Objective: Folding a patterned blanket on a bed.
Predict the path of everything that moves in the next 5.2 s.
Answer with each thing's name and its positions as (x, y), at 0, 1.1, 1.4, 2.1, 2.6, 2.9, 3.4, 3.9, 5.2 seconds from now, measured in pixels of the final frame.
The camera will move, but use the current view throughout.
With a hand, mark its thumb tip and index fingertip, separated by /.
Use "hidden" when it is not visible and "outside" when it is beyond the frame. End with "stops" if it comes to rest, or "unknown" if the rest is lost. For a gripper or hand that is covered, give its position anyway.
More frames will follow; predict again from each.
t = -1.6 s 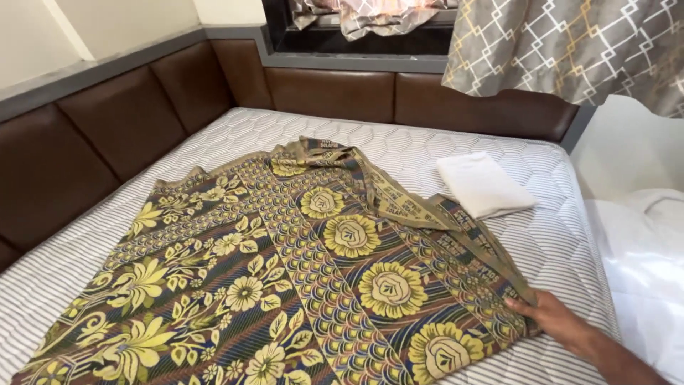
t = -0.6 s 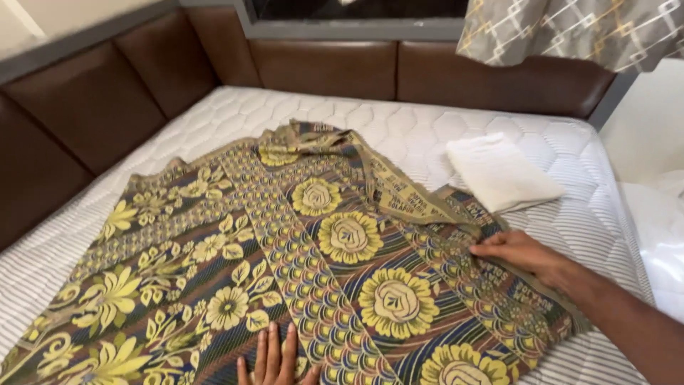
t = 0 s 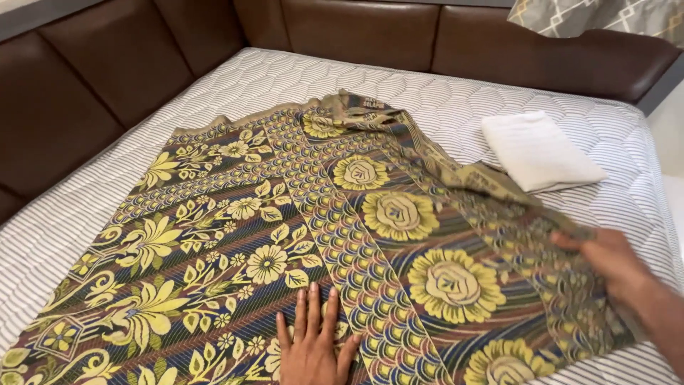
yellow floral patterned blanket: (315, 246) (312, 229) (310, 220) (304, 190) (304, 156) (305, 157) (308, 154) (316, 168) (328, 203)
left hand: (356, 333)/(329, 290) (342, 329)/(333, 307) unknown
right hand: (551, 236)/(553, 241) (505, 211)/(521, 200) (532, 205)/(534, 214) (424, 127)/(425, 125) (365, 109)/(370, 97) (364, 102)/(365, 100) (390, 74)/(392, 76) (383, 90)/(386, 85) (350, 195)/(350, 165)

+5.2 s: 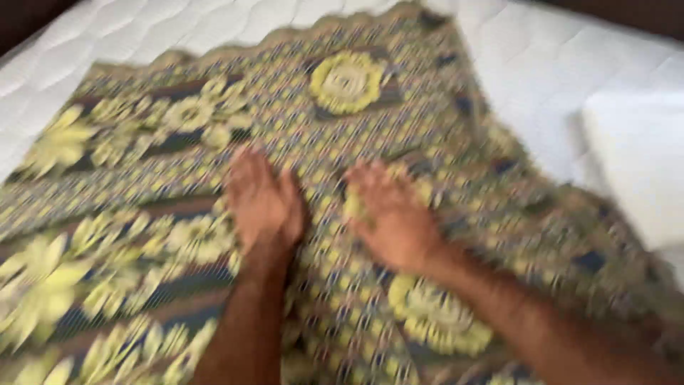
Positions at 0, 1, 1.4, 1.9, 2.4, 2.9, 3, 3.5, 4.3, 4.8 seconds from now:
yellow floral patterned blanket: (310, 214) (263, 324) (258, 332) (267, 334) (270, 331) (257, 335) (259, 336) (255, 340) (256, 345) (256, 315)
left hand: (282, 171)/(248, 148) outside/(126, 357) outside/(201, 361) outside/(229, 356) (259, 383)/(214, 338) (251, 380)/(202, 336) (253, 379)/(205, 335) outside/(228, 348) outside (253, 383)/(221, 326)
right hand: (344, 208)/(352, 157) (332, 329)/(344, 270) (353, 372)/(366, 310) outside/(372, 323) outside/(381, 333) outside/(380, 330) outside/(380, 330) outside/(378, 332) outside/(371, 341) (424, 350)/(437, 288)

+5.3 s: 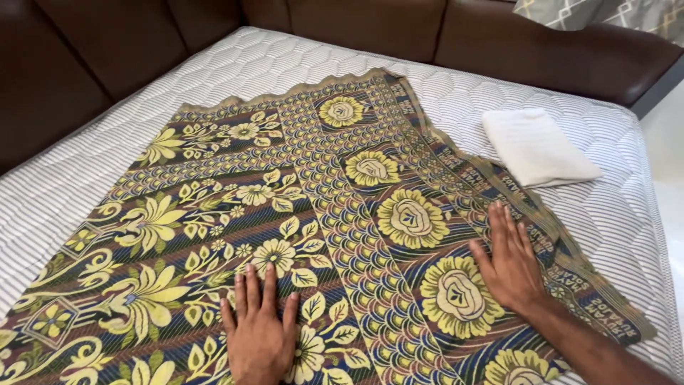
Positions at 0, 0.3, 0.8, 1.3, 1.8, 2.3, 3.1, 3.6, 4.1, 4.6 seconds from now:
yellow floral patterned blanket: (299, 241) (300, 239) (303, 234) (300, 246) (290, 230) (289, 224) (292, 212) (270, 188) (271, 182) (283, 177)
left hand: (294, 294)/(267, 259) (291, 295)/(264, 261) (295, 290)/(267, 260) (268, 291)/(237, 265) (260, 287)/(220, 266) (282, 287)/(242, 259) (268, 289)/(224, 268) (217, 229)/(186, 207) (129, 201)/(97, 186) (157, 221)/(153, 208)
right hand: (478, 241)/(496, 206) (495, 252)/(513, 222) (499, 253)/(524, 230) (380, 279)/(388, 236) (374, 270)/(388, 230) (307, 286)/(309, 241) (275, 212)/(290, 175) (282, 207)/(277, 184) (272, 202)/(275, 166) (271, 205)/(273, 173)

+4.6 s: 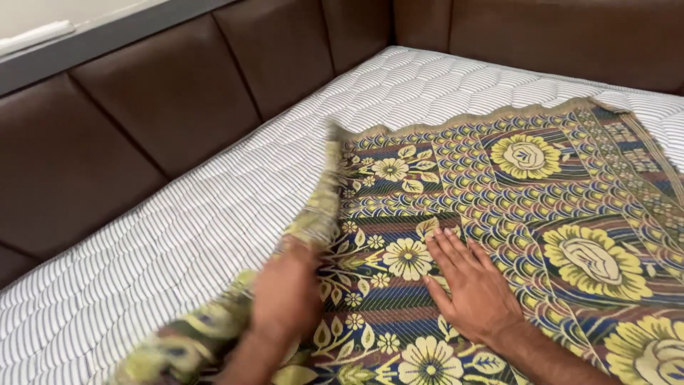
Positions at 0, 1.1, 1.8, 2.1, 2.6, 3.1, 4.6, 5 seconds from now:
yellow floral patterned blanket: (449, 246) (428, 243) (411, 223) (415, 231) (443, 277) (487, 378) outside outside
left hand: (298, 272)/(295, 254) (206, 200)/(182, 208) (231, 234)/(209, 212) (261, 252)/(234, 239) outside/(331, 382) outside outside outside
right hand: (427, 278)/(430, 234) (431, 278)/(431, 236) (439, 276)/(437, 232) (441, 290)/(436, 245) (494, 369)/(498, 310) outside/(598, 376) outside outside

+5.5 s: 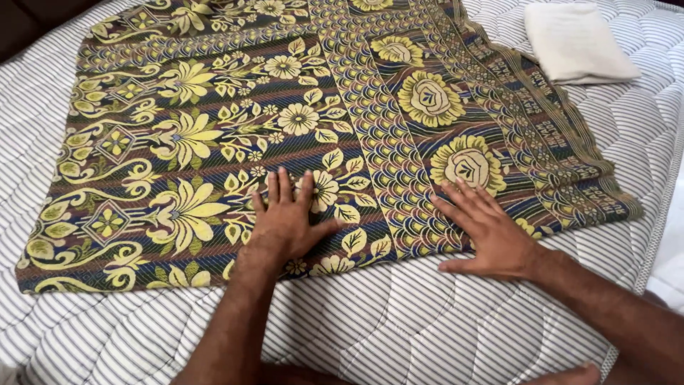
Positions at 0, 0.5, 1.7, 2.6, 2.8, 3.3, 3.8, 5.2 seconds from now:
yellow floral patterned blanket: (315, 128) (305, 109) (288, 107) (293, 77) (285, 67) (268, 62) (268, 49) (278, 72)
left hand: (338, 213)/(300, 167) (274, 204)/(278, 196) (269, 174)/(245, 150) (226, 127)/(203, 105) (218, 114)/(196, 92) (150, 127)/(128, 117) (24, 207)/(9, 219) (214, 227)/(203, 230)
right hand: (440, 251)/(435, 190) (449, 173)/(467, 177) (405, 123)/(407, 119) (343, 102)/(352, 69) (334, 94)/(345, 61) (335, 96)/(344, 60) (338, 131)/(333, 107) (439, 148)/(454, 104)

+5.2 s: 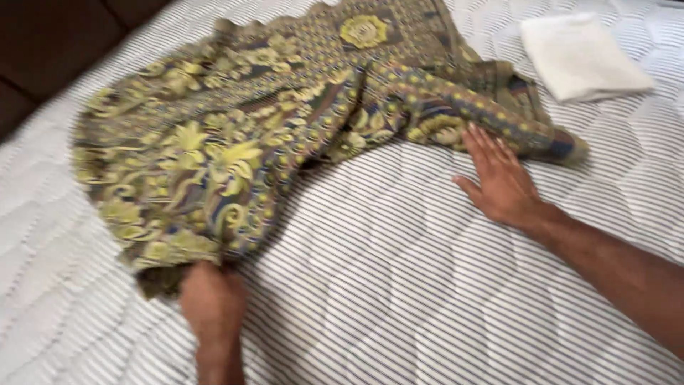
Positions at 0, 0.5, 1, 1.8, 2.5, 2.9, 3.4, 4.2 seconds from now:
yellow floral patterned blanket: (283, 118) (283, 100) (272, 96) (281, 120) (283, 117) (281, 129) (280, 132) (267, 108)
left hand: (228, 277)/(217, 281) (174, 247)/(160, 239) (288, 238)/(243, 211) (293, 208)/(312, 194) (236, 220)/(228, 198) (301, 209)/(286, 169) (366, 259)/(351, 252) (238, 199)/(220, 211)
right hand: (454, 178)/(465, 132) (461, 113)/(458, 84) (438, 94)/(406, 65) (345, 261)/(340, 202) (359, 233)/(348, 213) (394, 255)/(387, 230) (424, 254)/(409, 236) (331, 182)/(303, 147)

